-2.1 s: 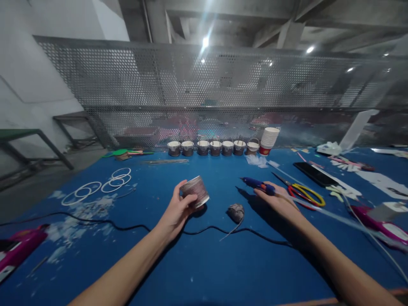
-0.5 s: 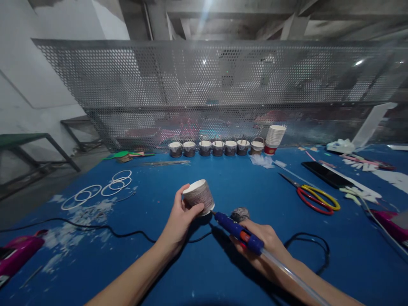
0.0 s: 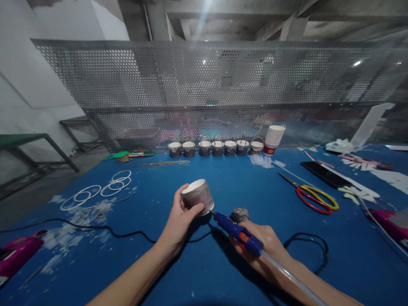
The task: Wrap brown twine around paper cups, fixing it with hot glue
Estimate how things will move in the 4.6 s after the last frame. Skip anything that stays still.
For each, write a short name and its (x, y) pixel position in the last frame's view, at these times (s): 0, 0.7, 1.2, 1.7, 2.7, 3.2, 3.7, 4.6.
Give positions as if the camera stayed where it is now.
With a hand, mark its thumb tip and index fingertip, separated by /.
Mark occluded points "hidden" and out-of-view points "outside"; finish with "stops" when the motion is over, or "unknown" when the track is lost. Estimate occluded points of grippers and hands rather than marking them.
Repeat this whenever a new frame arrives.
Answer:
blue hot glue gun: (238, 233) (234, 238) (234, 238) (240, 235) (240, 232) (265, 193) (247, 185) (250, 188)
right hand: (236, 239)/(234, 239) (232, 244)/(234, 245) (234, 245)/(234, 245) (235, 242)/(235, 238) (237, 237)/(237, 240) (255, 198)/(254, 211) (242, 187)/(240, 188) (227, 241)/(233, 246)

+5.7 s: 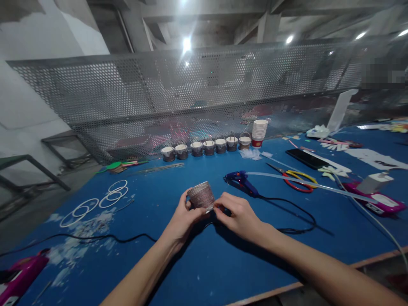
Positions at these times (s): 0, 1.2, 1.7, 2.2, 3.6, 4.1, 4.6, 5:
twine-wrapped paper cup: (201, 197) (201, 198) (200, 199) (203, 198) (190, 191) stops
blue hot glue gun: (240, 180) (240, 180) (240, 180) (240, 180) (240, 180) (240, 180) (239, 177) (234, 207)
left hand: (208, 209)/(196, 190) (211, 210)/(197, 190) (210, 212)/(196, 190) (210, 213)/(198, 189) (200, 200)/(180, 179) (197, 199)/(183, 182) (200, 197)/(182, 181) (199, 198)/(178, 181)
right hand: (216, 207)/(214, 213) (216, 209)/(214, 215) (216, 212)/(211, 213) (213, 216)/(214, 217) (225, 245)/(216, 239) (252, 188)/(255, 188) (238, 186)/(237, 192) (227, 214)/(234, 218)

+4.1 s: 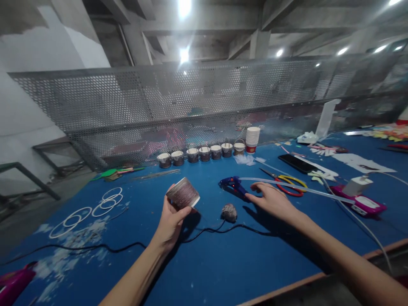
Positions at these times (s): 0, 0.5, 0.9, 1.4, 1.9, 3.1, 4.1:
blue hot glue gun: (233, 185) (233, 183) (227, 211) (224, 215) (225, 215) (227, 213) (229, 210)
right hand: (246, 193)/(248, 193) (232, 192)/(231, 198) (221, 219)/(227, 223) (219, 221)/(225, 227) (220, 221)/(226, 227) (221, 220)/(230, 227) (222, 219)/(232, 225)

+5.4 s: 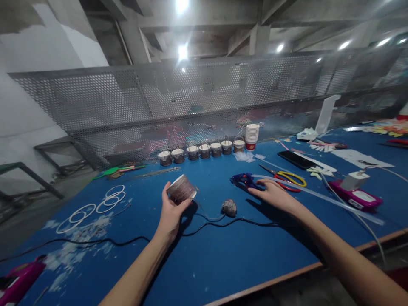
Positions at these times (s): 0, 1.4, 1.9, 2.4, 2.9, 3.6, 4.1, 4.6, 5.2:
twine-wrapped paper cup: (182, 190) (193, 197) (193, 196) (194, 196) (195, 196) (196, 198) (193, 198) (187, 194) (186, 192)
left hand: (191, 198)/(170, 183) (201, 205)/(184, 188) (200, 206)/(182, 185) (200, 206)/(181, 183) (201, 207)/(186, 183) (196, 207)/(187, 184) (197, 201)/(185, 185) (192, 200)/(177, 183) (190, 197)/(177, 185)

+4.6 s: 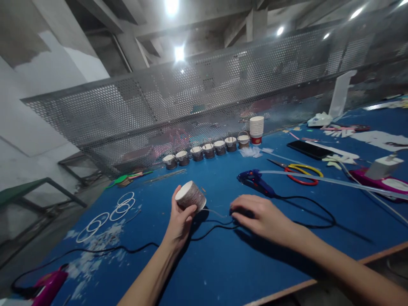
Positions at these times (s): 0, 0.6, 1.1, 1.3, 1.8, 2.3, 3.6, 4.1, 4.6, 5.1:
blue hot glue gun: (254, 179) (248, 175) (234, 207) (234, 207) (233, 211) (235, 209) (238, 203) (236, 211) (248, 179) (252, 179)
left hand: (196, 203)/(180, 186) (194, 200)/(181, 188) (201, 199)/(188, 188) (203, 200)/(189, 187) (202, 200)/(188, 188) (201, 201)/(189, 186) (200, 205)/(191, 186) (200, 203)/(190, 186) (199, 206)/(195, 190) (194, 201)/(181, 189)
right hand: (235, 214)/(233, 215) (246, 181)/(245, 184) (229, 215)/(235, 219) (230, 215)/(233, 218) (230, 217)/(233, 219) (231, 215)/(235, 218) (232, 211)/(240, 216) (232, 218)/(237, 221) (243, 184)/(248, 197) (253, 186)/(255, 187)

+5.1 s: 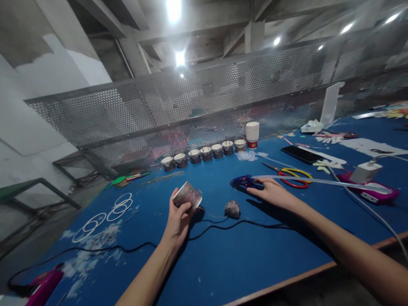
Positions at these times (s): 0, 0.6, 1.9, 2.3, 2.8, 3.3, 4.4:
twine-wrapped paper cup: (187, 197) (189, 199) (195, 203) stops
left hand: (192, 202)/(179, 190) (195, 202)/(178, 190) (199, 206)/(189, 194) (198, 206)/(187, 192) (202, 206)/(188, 191) (199, 205)/(188, 192) (200, 206)/(191, 194)
right hand: (248, 189)/(249, 190) (202, 217)/(204, 209) (211, 208)/(209, 212) (212, 208)/(210, 212) stops

